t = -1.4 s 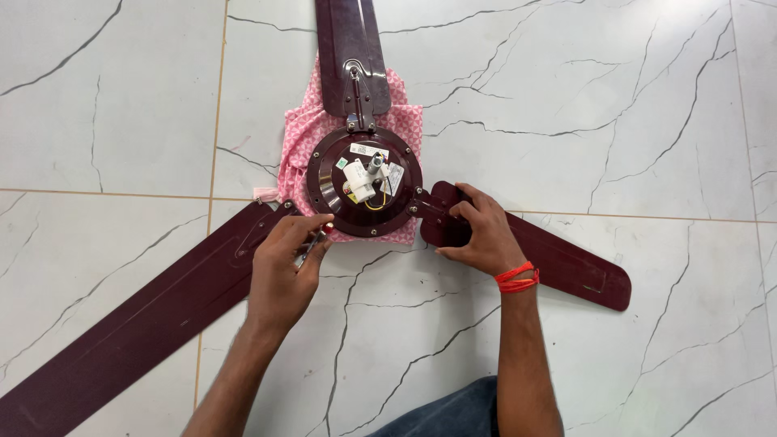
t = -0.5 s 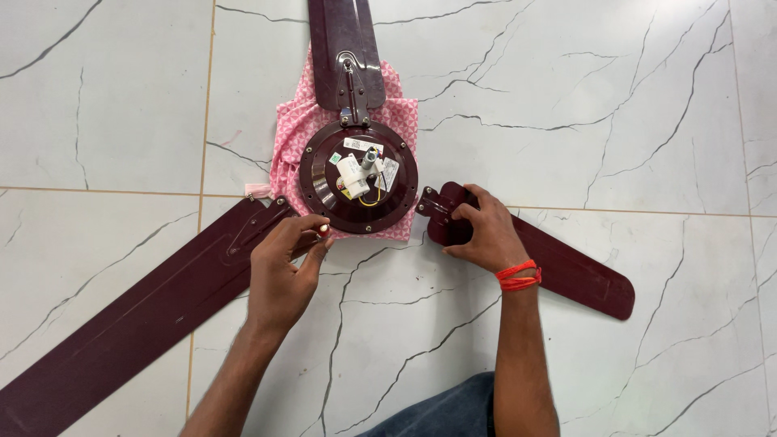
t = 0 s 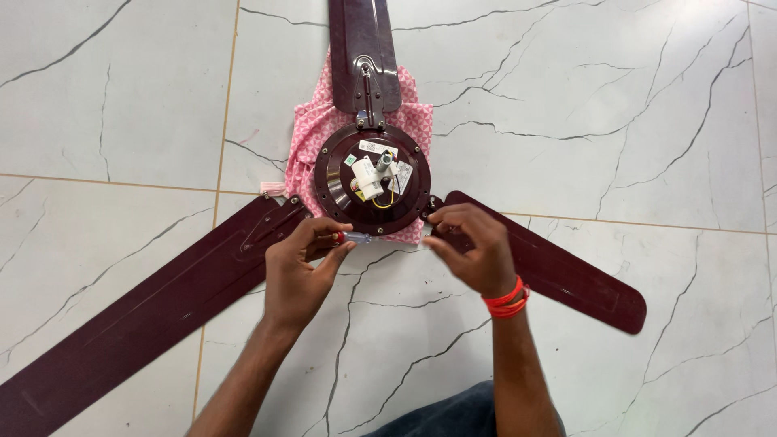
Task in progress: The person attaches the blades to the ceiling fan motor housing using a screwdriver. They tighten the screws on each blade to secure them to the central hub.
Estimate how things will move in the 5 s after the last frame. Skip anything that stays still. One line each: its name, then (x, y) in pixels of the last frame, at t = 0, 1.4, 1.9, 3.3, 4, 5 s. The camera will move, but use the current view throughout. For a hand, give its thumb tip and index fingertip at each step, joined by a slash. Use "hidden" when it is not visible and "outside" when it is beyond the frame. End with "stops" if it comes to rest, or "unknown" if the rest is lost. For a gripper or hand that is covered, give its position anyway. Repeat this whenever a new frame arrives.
clear tester screwdriver with red cap: (347, 237) (432, 206) (432, 204) (432, 202) (467, 218) (421, 215)
maroon fan blade: (361, 24) outside outside outside stops
left hand: (353, 245)/(344, 227) (363, 85)/(347, 94) (367, 74)/(366, 80) (350, 247)/(343, 214) (318, 250)/(291, 187) (345, 284)/(351, 226)
right hand: (422, 241)/(436, 223) (423, 212)/(421, 222) (421, 209)/(420, 219) (422, 205)/(425, 212) (465, 214)/(456, 230) (417, 208)/(417, 214)

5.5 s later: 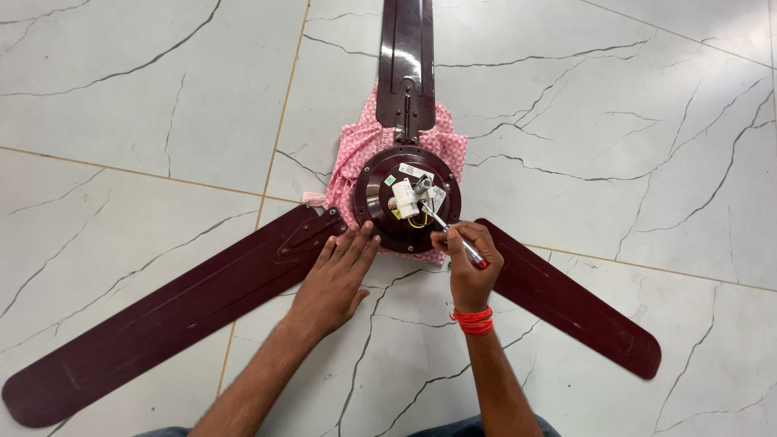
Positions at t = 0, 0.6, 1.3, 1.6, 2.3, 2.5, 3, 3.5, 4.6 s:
clear tester screwdriver with red cap: (455, 237) (442, 230) (441, 228) stops
left hand: (367, 293)/(375, 237) (370, 290)/(378, 234) (408, 255)/(409, 198) (413, 263)/(405, 199) stops
right hand: (452, 233)/(448, 232) (451, 242)/(443, 227) (451, 240)/(443, 220) (456, 237)/(454, 223) (457, 236)/(448, 225) (455, 237)/(445, 226) (450, 225)/(445, 238) (445, 221)/(439, 233) (438, 225)/(452, 217)

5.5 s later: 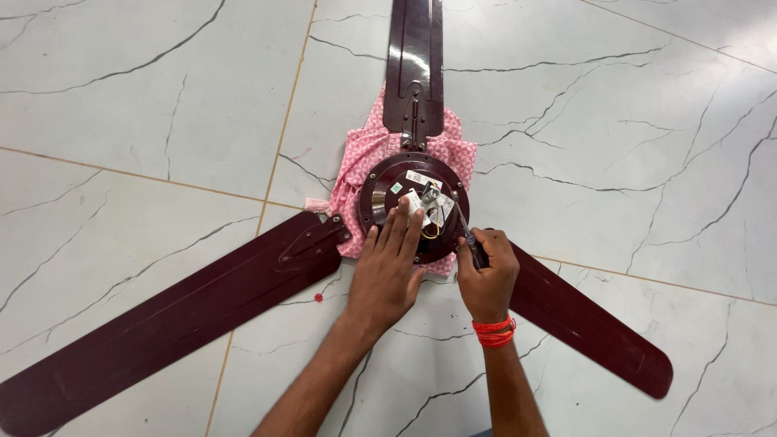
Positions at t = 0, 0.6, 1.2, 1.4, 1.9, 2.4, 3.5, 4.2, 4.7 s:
clear tester screwdriver with red cap: (469, 235) (429, 265) (422, 272) (422, 273) (418, 275) (417, 274) (439, 262) (458, 269) (460, 269)
small metal screw: hidden hidden hidden hidden hidden (333, 193) (375, 260) (403, 255) (405, 255)
left hand: (425, 271)/(417, 208) (355, 293)/(344, 229) (341, 216)/(333, 201) (330, 198)/(327, 199) (326, 200)/(326, 198) (341, 198)/(337, 193) (368, 265)/(367, 262) (319, 289)/(304, 208) (314, 295)/(294, 216)
right hand: (462, 237)/(468, 230) (423, 265)/(436, 285) (416, 270)/(423, 267) (417, 272)/(423, 266) (413, 271)/(419, 265) (412, 272)/(419, 268) (390, 263)/(419, 282) (414, 258)/(435, 282) (416, 257)/(435, 281)

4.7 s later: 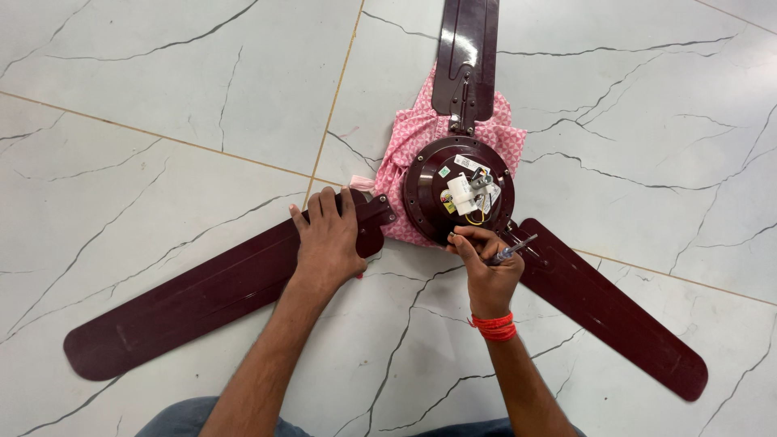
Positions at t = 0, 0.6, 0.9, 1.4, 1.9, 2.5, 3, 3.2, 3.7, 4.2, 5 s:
clear tester screwdriver with red cap: (506, 252) (505, 254) (505, 254) (500, 255) (467, 263) (439, 256) (428, 255) stops
maroon fan blade: (225, 289) (244, 270) (244, 271) (243, 271) (236, 276) stops
small metal screw: (450, 235) (452, 234) (452, 233) (451, 232) (440, 230) (422, 226) hidden hidden hidden (419, 224) (421, 223)
left hand: (357, 268)/(341, 191) (376, 266)/(375, 192) stops
right hand: (461, 238)/(479, 263) (461, 238)/(478, 262) (461, 238)/(479, 263) (458, 239)/(474, 262) (441, 236)/(464, 264) (424, 232)/(441, 253) (419, 232)/(428, 244) (418, 231)/(428, 243) (416, 230)/(427, 246) (414, 232)/(436, 249) (418, 228)/(436, 250)

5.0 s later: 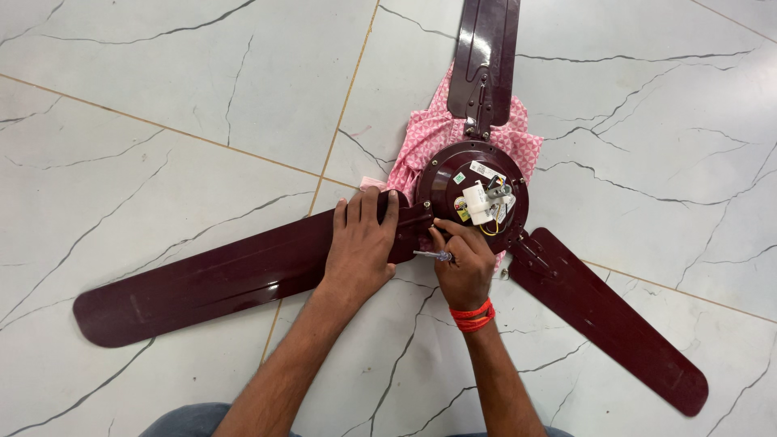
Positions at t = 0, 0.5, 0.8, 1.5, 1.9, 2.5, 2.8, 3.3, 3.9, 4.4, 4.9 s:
clear tester screwdriver with red cap: (441, 256) (440, 253) (441, 256) (439, 257) (444, 263) (448, 267) (471, 254) (415, 210) (420, 213) (421, 206) (424, 213)
maroon fan blade: (245, 271) (246, 270) (245, 271) (246, 269) (245, 270) (241, 270) (243, 275) (250, 272) (233, 278) (234, 283) (242, 285)
left hand: (387, 265)/(391, 194) (388, 265)/(390, 194) (389, 267)/(391, 194) (389, 266)/(391, 194) (412, 267)/(405, 196) (416, 262)/(419, 201) (399, 283)/(390, 189) (364, 270)/(376, 187) (357, 250)/(376, 183) stops
right hand: (431, 231)/(448, 255) (430, 231)/(449, 255) (430, 231)/(449, 255) (424, 229)/(448, 254) (420, 238)/(449, 257) (429, 234)/(450, 264) (452, 230)/(476, 253) (430, 207)/(427, 207) (440, 205)/(431, 204) (434, 207)/(428, 198) (432, 213)/(432, 210)

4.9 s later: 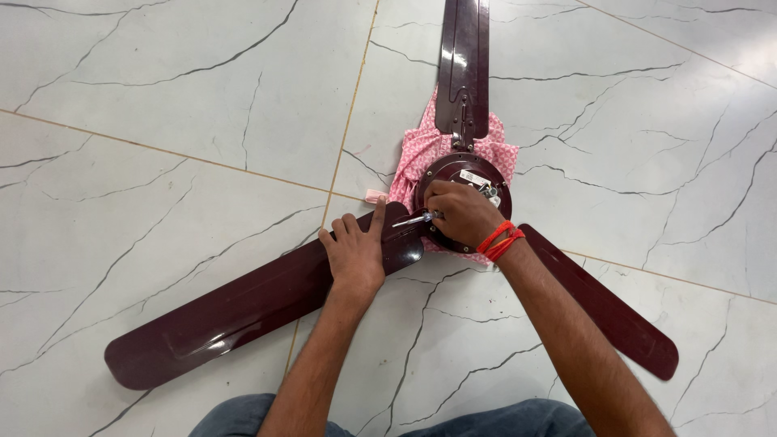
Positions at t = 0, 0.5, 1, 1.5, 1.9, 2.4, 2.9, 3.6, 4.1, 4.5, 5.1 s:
clear tester screwdriver with red cap: (426, 217) (422, 221) (418, 227) (420, 226) (419, 224) (420, 216) (490, 226) (471, 236) (464, 233) (470, 231) (456, 232)
maroon fan blade: (265, 296) (266, 298) (267, 299) (265, 296) (264, 294) (267, 287) (268, 291) (253, 294) (251, 292) (252, 290) (266, 280)
left hand: (367, 261)/(380, 196) (368, 262)/(380, 198) (369, 262)/(380, 197) (370, 260)/(381, 197) (370, 258)/(381, 195) (374, 277)/(380, 196) (381, 233)/(343, 201) (373, 213)/(365, 211) stops
right hand: (433, 216)/(433, 214) (431, 220)/(429, 215) (436, 214)/(432, 218) (437, 213)/(430, 217) (427, 218)/(428, 219) (427, 212)/(426, 209) (493, 239)/(488, 228) (468, 240)/(480, 231) (465, 242)/(480, 235) (466, 240)/(480, 239) (455, 237)/(470, 230)

